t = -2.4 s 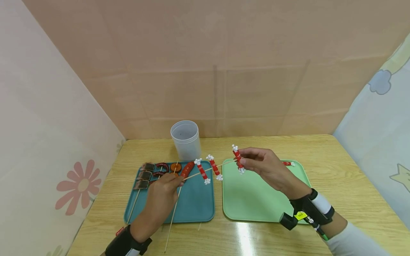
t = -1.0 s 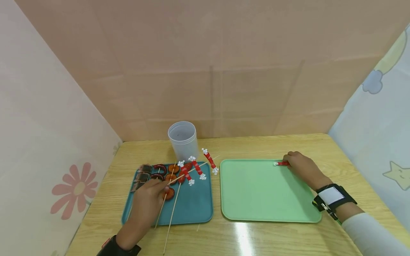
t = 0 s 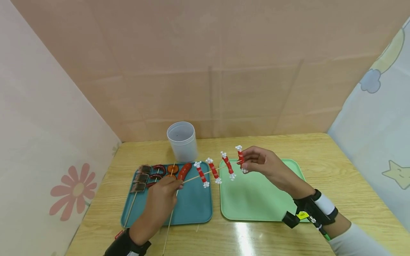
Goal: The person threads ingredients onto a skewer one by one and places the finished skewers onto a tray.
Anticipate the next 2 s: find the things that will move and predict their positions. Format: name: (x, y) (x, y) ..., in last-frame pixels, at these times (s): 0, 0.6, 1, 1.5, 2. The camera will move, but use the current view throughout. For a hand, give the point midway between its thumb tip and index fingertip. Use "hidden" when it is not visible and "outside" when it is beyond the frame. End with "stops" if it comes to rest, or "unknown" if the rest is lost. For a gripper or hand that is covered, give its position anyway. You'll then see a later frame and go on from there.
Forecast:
wooden skewer with red-and-white toy food: (202, 175) (201, 175) (203, 173) (203, 175) (195, 184)
red toy meat roll with white ends: (213, 171) (214, 170) (215, 168) (215, 170) (202, 173)
red toy meat roll with white ends: (228, 166) (228, 165) (229, 161) (227, 163) (208, 161)
red toy meat roll with white ends: (242, 159) (239, 159) (234, 159) (233, 160) (211, 157)
left hand: (183, 187) (184, 187) (184, 185) (186, 190) (189, 211)
right hand: (246, 163) (244, 164) (238, 164) (237, 165) (224, 181)

